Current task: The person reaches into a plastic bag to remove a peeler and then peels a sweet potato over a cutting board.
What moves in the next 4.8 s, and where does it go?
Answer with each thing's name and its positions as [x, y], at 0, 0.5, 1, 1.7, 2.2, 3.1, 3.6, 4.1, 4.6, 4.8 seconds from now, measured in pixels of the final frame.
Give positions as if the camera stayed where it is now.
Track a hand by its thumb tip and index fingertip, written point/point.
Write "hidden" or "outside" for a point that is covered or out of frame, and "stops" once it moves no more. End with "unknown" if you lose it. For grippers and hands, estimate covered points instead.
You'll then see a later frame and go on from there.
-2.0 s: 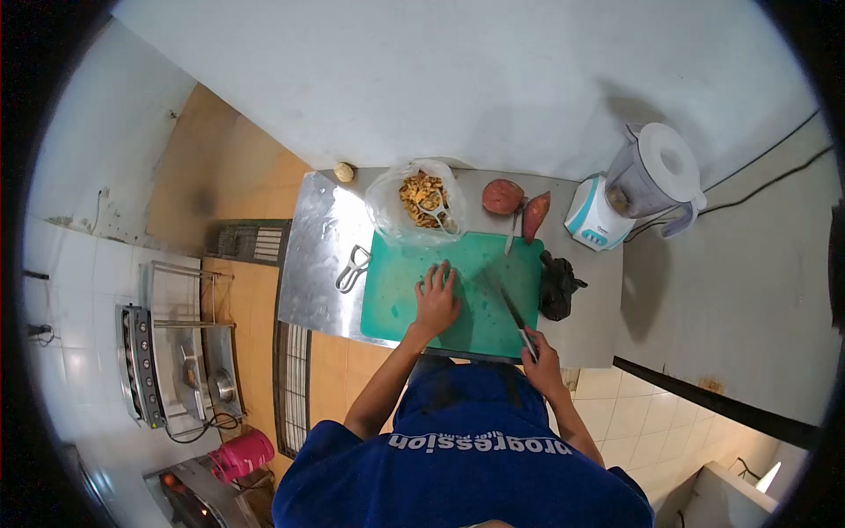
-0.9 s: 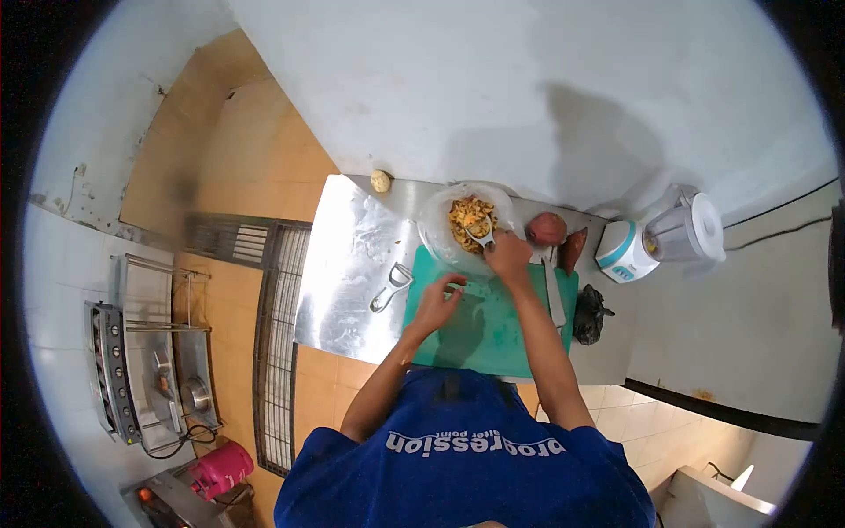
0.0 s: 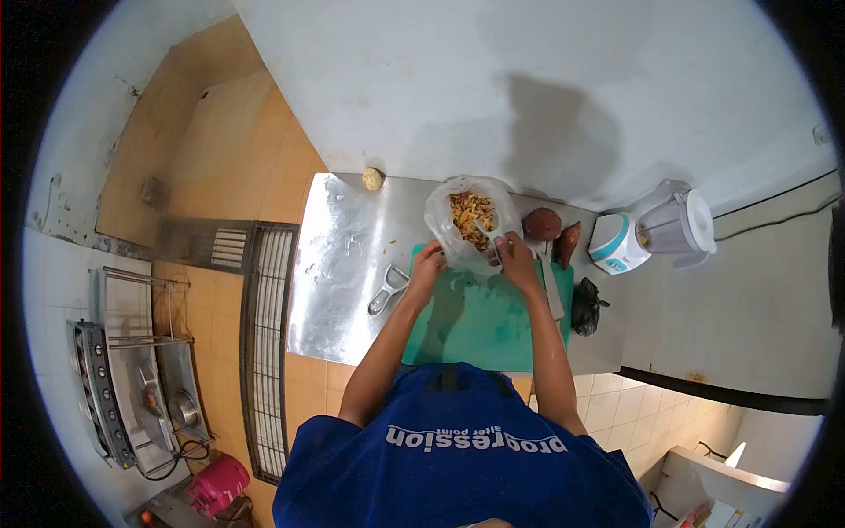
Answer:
white Y-shaped peeler: [492, 238] [502, 245] [511, 252] [535, 244] [492, 268] [480, 260] [496, 248] [507, 272] [379, 253] [396, 216]
white Y-shaped peeler: [388, 288] [388, 288] [388, 288] [388, 288] [388, 288] hidden hidden hidden [382, 290] [369, 286]
left hand: [443, 250]/[446, 242] [446, 249]/[446, 246] [448, 257]/[450, 249] [443, 260]/[448, 253] [455, 257]/[455, 245] [458, 244]/[465, 242] [447, 242]/[452, 238] [405, 261]/[395, 243] [377, 308]/[368, 290] [370, 285]/[361, 274]
right hand: [496, 236]/[497, 242] [513, 261]/[519, 248] [516, 267]/[521, 255] [527, 258]/[532, 240] [499, 266]/[500, 254] [493, 259]/[484, 252] [512, 251]/[502, 244] [509, 289]/[511, 277] [386, 268]/[381, 258] [388, 229]/[394, 223]

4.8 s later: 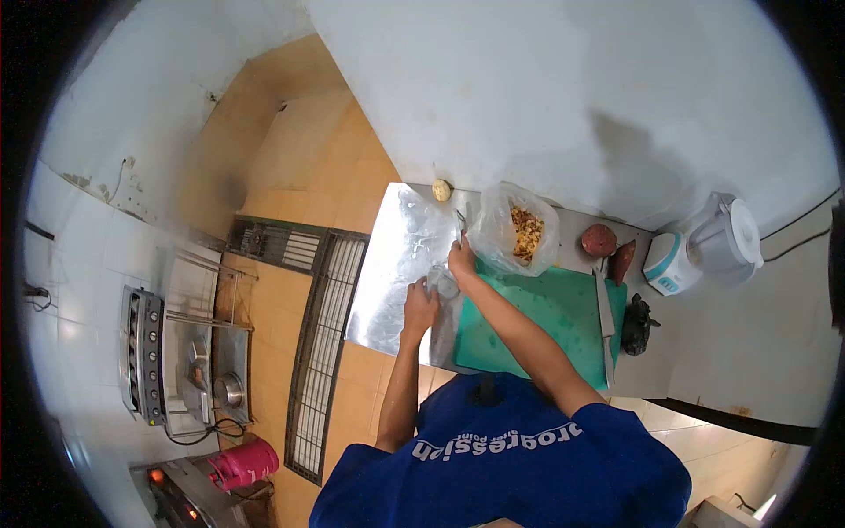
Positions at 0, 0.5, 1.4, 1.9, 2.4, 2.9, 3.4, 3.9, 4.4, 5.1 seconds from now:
white Y-shaped peeler: [430, 286] [483, 253] [619, 288] [626, 301] [620, 298] [624, 307] [622, 315] [622, 308] [644, 299] [624, 302]
round red sweet potato: [598, 240] [598, 240] [598, 240] [600, 240] [587, 242] [584, 255] [577, 276] [579, 289] [580, 302] [578, 307]
left hand: [431, 286]/[424, 275] [477, 268]/[478, 252] [594, 317]/[602, 293] [606, 253]/[611, 225] [598, 255]/[594, 222] [595, 251]/[586, 235] [581, 278]/[581, 257] [582, 286]/[586, 270] [589, 310]/[589, 277] [590, 318]/[592, 283]
right hand: [453, 236]/[459, 233] [481, 266]/[477, 255] [612, 294]/[619, 276] [623, 304]/[612, 304] [620, 301]/[609, 300] [624, 311]/[613, 309] [623, 317]/[611, 319] [634, 308]/[611, 309] [631, 308]/[646, 278] [607, 307]/[622, 274]

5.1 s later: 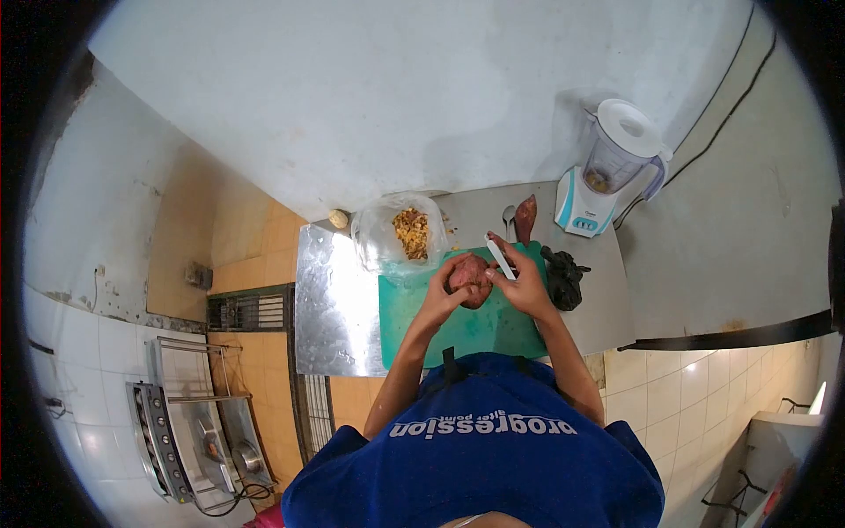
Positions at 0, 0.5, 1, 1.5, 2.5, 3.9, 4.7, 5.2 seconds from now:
white Y-shaped peeler: [500, 259] [509, 242] [490, 214] [502, 270] [509, 252] [500, 260] [477, 272] [474, 268]
round red sweet potato: [469, 280] [459, 275] [448, 264] [451, 264] [457, 263] [453, 254] [451, 262] [436, 259]
left hand: [472, 287]/[469, 253] [456, 272]/[456, 252] [433, 258]/[443, 245] [442, 266]/[447, 244] [470, 281]/[450, 237] [457, 263]/[437, 238] [436, 252]/[453, 241] [426, 244]/[432, 233]
right hand: [487, 270]/[490, 232] [498, 255]/[505, 233] [486, 217]/[494, 197] [499, 279]/[498, 256] [511, 262]/[502, 236] [504, 271]/[494, 245] [483, 282]/[484, 247] [477, 282]/[478, 248]

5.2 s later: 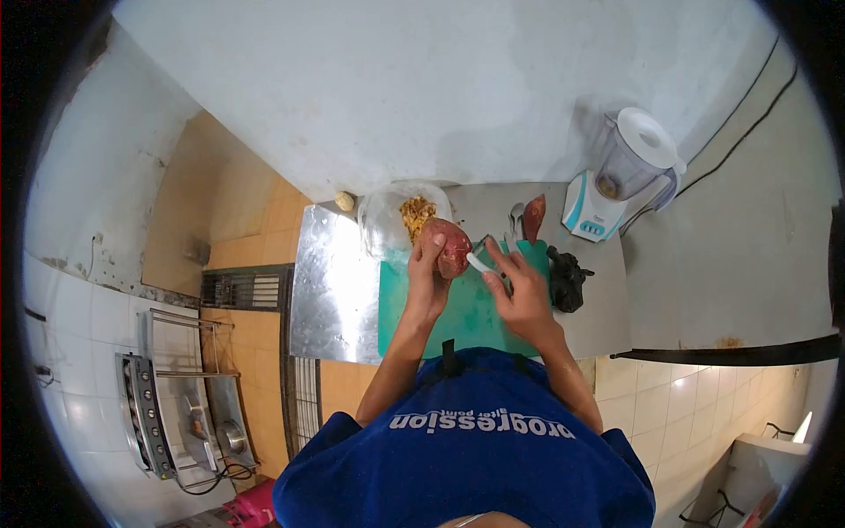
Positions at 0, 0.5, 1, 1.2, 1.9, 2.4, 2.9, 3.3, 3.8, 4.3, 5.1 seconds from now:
white Y-shaped peeler: [483, 260] [475, 264] [473, 269] [472, 271] [476, 270] [473, 272] [473, 259] [468, 281] [464, 283] [462, 264] [468, 262]
left hand: [437, 232]/[443, 222] [437, 234]/[442, 225] [431, 241]/[443, 231] [427, 244]/[443, 237] [431, 242]/[456, 242] [424, 241]/[450, 238] [418, 235]/[440, 232] [420, 228]/[432, 227] [422, 233]/[431, 229] [432, 241]/[437, 236] [427, 240]/[434, 234]
right hand: [486, 274]/[490, 240] [478, 275]/[480, 245] [476, 281]/[478, 252] [476, 283]/[476, 254] [479, 280]/[484, 252] [474, 284]/[477, 258] [476, 270]/[481, 245] [473, 289]/[476, 262] [470, 292]/[473, 264] [469, 274]/[472, 243] [471, 276]/[476, 248]

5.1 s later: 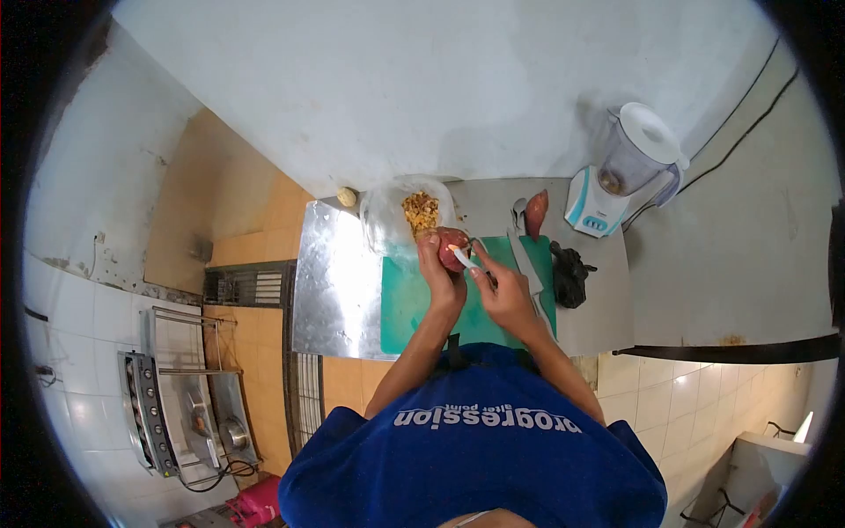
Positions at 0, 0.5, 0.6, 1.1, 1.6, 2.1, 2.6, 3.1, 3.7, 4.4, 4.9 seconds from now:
white Y-shaped peeler: [470, 257] [467, 256] [463, 252] [462, 253] [464, 250] [466, 260] [462, 255] [459, 280] [466, 268] [463, 292] [471, 284]
round red sweet potato: [450, 249] [436, 240] [442, 244] [441, 246] [443, 246] [448, 249] [443, 247] [435, 244] [445, 257] [440, 281] [438, 289]
left hand: [430, 235]/[436, 229] [413, 229]/[415, 220] [417, 232]/[422, 225] [423, 235]/[425, 229] [426, 236]/[424, 228] [425, 236]/[433, 231] [417, 234]/[429, 231] [412, 231]/[423, 228] [424, 244]/[432, 239] [452, 286]/[440, 263] [449, 306]/[443, 268]
right hand: [473, 271]/[478, 243] [472, 265]/[474, 239] [468, 264]/[471, 238] [469, 265]/[472, 241] [470, 261]/[472, 239] [469, 270]/[473, 247] [468, 264]/[472, 241] [465, 284]/[466, 263] [470, 276]/[472, 253] [461, 297]/[461, 278] [469, 287]/[472, 271]

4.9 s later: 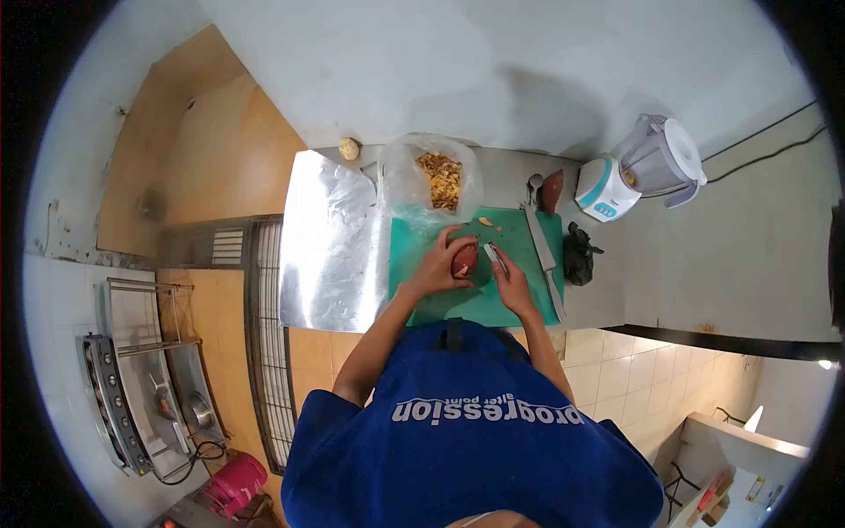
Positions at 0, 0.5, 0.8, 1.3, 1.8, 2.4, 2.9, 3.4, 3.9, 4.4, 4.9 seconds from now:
white Y-shaped peeler: [494, 256] [480, 254] [473, 253] [478, 259] [504, 263] [502, 248] [497, 251] [500, 253] [497, 252] [499, 250] [494, 274]
round red sweet potato: [463, 260] [457, 258] [449, 244] [455, 249] [477, 255] [470, 250] [471, 249] [467, 242] [469, 243] [440, 233] [453, 232]
left hand: [472, 278]/[472, 239] [469, 270]/[456, 238] [449, 239]/[454, 222] [448, 224]/[458, 226] [472, 231]/[477, 234] [455, 221]/[469, 226] [456, 221]/[470, 224] [447, 218]/[462, 215] [460, 225]/[467, 220] [420, 217]/[435, 210] [434, 210]/[447, 206]
right hand: [493, 260]/[494, 243] [481, 260]/[478, 239] [474, 263]/[475, 233] [478, 271]/[477, 242] [503, 276]/[503, 247] [505, 260]/[502, 230] [499, 263]/[496, 234] [501, 264]/[498, 237] [500, 266]/[497, 240] [504, 262]/[500, 237] [500, 279]/[495, 257]

